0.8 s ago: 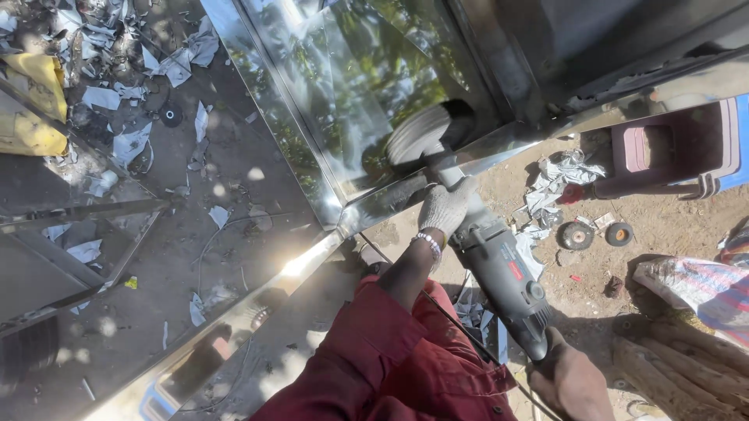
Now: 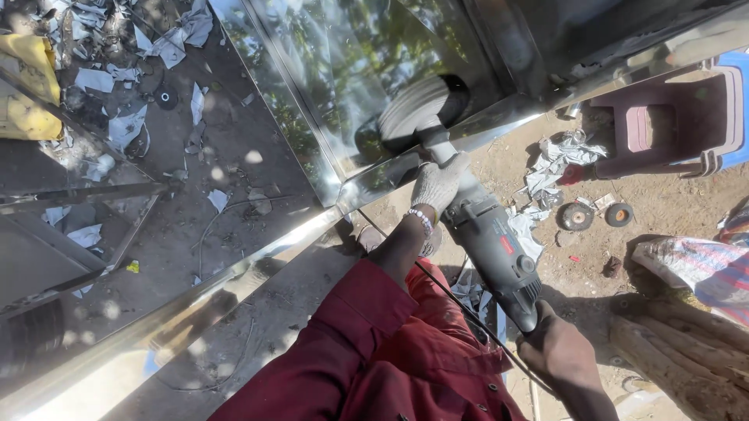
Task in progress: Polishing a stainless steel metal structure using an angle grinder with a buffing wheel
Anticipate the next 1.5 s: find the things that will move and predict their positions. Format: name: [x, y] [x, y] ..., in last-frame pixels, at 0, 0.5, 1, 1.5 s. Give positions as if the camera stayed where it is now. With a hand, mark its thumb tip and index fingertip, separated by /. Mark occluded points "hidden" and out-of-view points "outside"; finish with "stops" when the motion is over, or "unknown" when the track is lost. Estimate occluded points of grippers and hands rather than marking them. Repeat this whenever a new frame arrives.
angle grinder with buffing wheel: [476, 220] [429, 234] [424, 241] [398, 262]
left hand: [467, 156]/[452, 168] [425, 180]/[418, 190] [444, 203]/[433, 206] [405, 246]/[411, 244]
right hand: [523, 343]/[529, 316] [475, 335]/[481, 317] [455, 333]/[477, 302] [440, 351]/[459, 333]

